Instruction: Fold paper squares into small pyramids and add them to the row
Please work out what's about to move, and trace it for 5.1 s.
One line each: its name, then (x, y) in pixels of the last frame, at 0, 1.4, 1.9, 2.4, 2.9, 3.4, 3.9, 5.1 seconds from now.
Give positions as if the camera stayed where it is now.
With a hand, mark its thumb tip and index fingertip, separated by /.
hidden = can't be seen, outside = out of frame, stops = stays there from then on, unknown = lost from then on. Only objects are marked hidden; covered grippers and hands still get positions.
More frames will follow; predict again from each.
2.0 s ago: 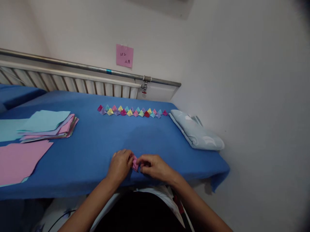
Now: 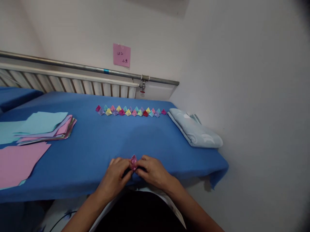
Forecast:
pink origami pyramid: (134, 162) (134, 164) (133, 163) (134, 162) (135, 163) (134, 162) (129, 163) (131, 143)
left hand: (132, 169)/(134, 169) (134, 169)/(135, 168) (132, 169)/(135, 164) (132, 169)/(136, 165) (124, 159)/(128, 157) (130, 156)/(134, 155) (118, 156)/(125, 154) (130, 147)/(131, 146)
right hand: (137, 169)/(134, 169) (138, 169)/(138, 172) (140, 169)/(133, 167) (139, 169)/(133, 168) (147, 164)/(143, 162) (148, 162)/(145, 160) (144, 166)/(141, 164) (136, 147)/(132, 144)

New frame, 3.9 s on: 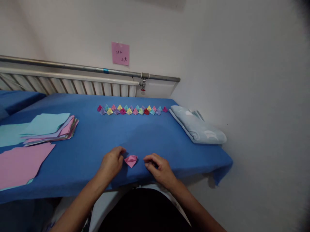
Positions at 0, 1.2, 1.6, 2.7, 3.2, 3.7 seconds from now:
pink origami pyramid: (131, 161) (133, 141) (134, 142) (134, 141) (134, 142) (134, 135)
left hand: (120, 154)/(127, 152) (132, 146)/(133, 144) (133, 146)/(134, 145) (131, 138)/(129, 139) (131, 138)/(129, 142) (132, 130)/(131, 133)
right hand: (147, 163)/(143, 161) (138, 145)/(133, 142) (137, 145)/(135, 145) (137, 137)/(136, 136) (134, 138)/(135, 141) (135, 132)/(135, 133)

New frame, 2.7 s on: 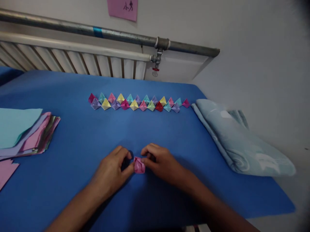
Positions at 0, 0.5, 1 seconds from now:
pink origami pyramid: (139, 166) (138, 164) (139, 153)
left hand: (133, 161)/(131, 160) (133, 157)/(131, 163) (136, 146)/(135, 149)
right hand: (143, 159)/(142, 159) (139, 156)/(141, 160) (140, 145)/(140, 148)

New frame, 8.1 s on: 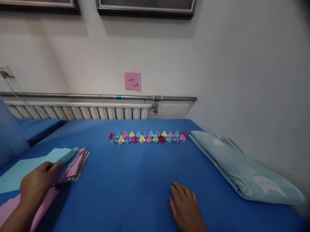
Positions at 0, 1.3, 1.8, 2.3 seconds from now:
light blue paper square: (61, 159) (146, 218) (144, 213) (144, 216)
left hand: (60, 163)/(56, 169) outside/(133, 226) (129, 218)/(124, 226) (131, 216)/(123, 229)
right hand: (173, 194)/(169, 186) (170, 227)/(158, 220) (164, 206)/(161, 200) (163, 206)/(160, 211)

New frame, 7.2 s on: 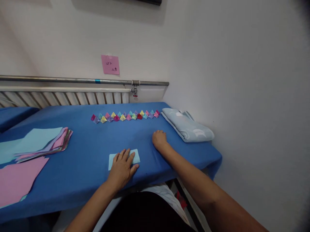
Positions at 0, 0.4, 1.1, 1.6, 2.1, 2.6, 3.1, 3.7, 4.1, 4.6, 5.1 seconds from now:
light blue paper square: (124, 159) (130, 171) (122, 161) (122, 163) (121, 162) (121, 161) stops
left hand: (137, 164)/(134, 153) (132, 180)/(137, 164) (121, 172)/(128, 167) (124, 175)/(129, 172) (123, 175)/(127, 173) (123, 170)/(125, 171) (123, 164)/(121, 168) (124, 163)/(120, 167) (123, 163)/(119, 166) (123, 163)/(118, 166) (122, 170)/(133, 165)
right hand: (152, 137)/(154, 133) (150, 151)/(145, 147) (133, 175)/(127, 171) (137, 174)/(134, 169) (136, 172)/(133, 170) (138, 166)/(137, 169) (138, 165)/(137, 168) (138, 164)/(138, 167) (139, 164)/(138, 167) (139, 164)/(139, 167) (141, 164)/(140, 165)

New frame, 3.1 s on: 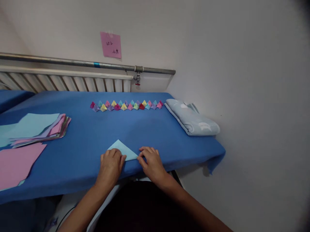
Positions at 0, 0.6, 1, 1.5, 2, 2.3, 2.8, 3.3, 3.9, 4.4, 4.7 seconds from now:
light blue paper square: (122, 151) (122, 150) (122, 150) (123, 150) (122, 150) (120, 149) (120, 152) (121, 162) (127, 167) (129, 162) (128, 162)
left hand: (124, 154)/(121, 157) (124, 153)/(120, 156) (124, 153)/(119, 156) (124, 153)/(119, 155) (122, 160)/(134, 156) (123, 165)/(133, 156) (110, 172)/(122, 160) (117, 171)/(120, 166) (115, 161)/(115, 165) (123, 162)/(129, 161) (124, 162)/(131, 161)
right hand: (139, 155)/(139, 159) (139, 155)/(139, 158) (140, 155)/(139, 158) (140, 155)/(140, 158) (142, 155)/(141, 156) (135, 165)/(131, 156) (134, 171)/(130, 161) (136, 171)/(127, 164) (130, 150)/(126, 147) (132, 149)/(128, 144) (137, 177)/(131, 171)

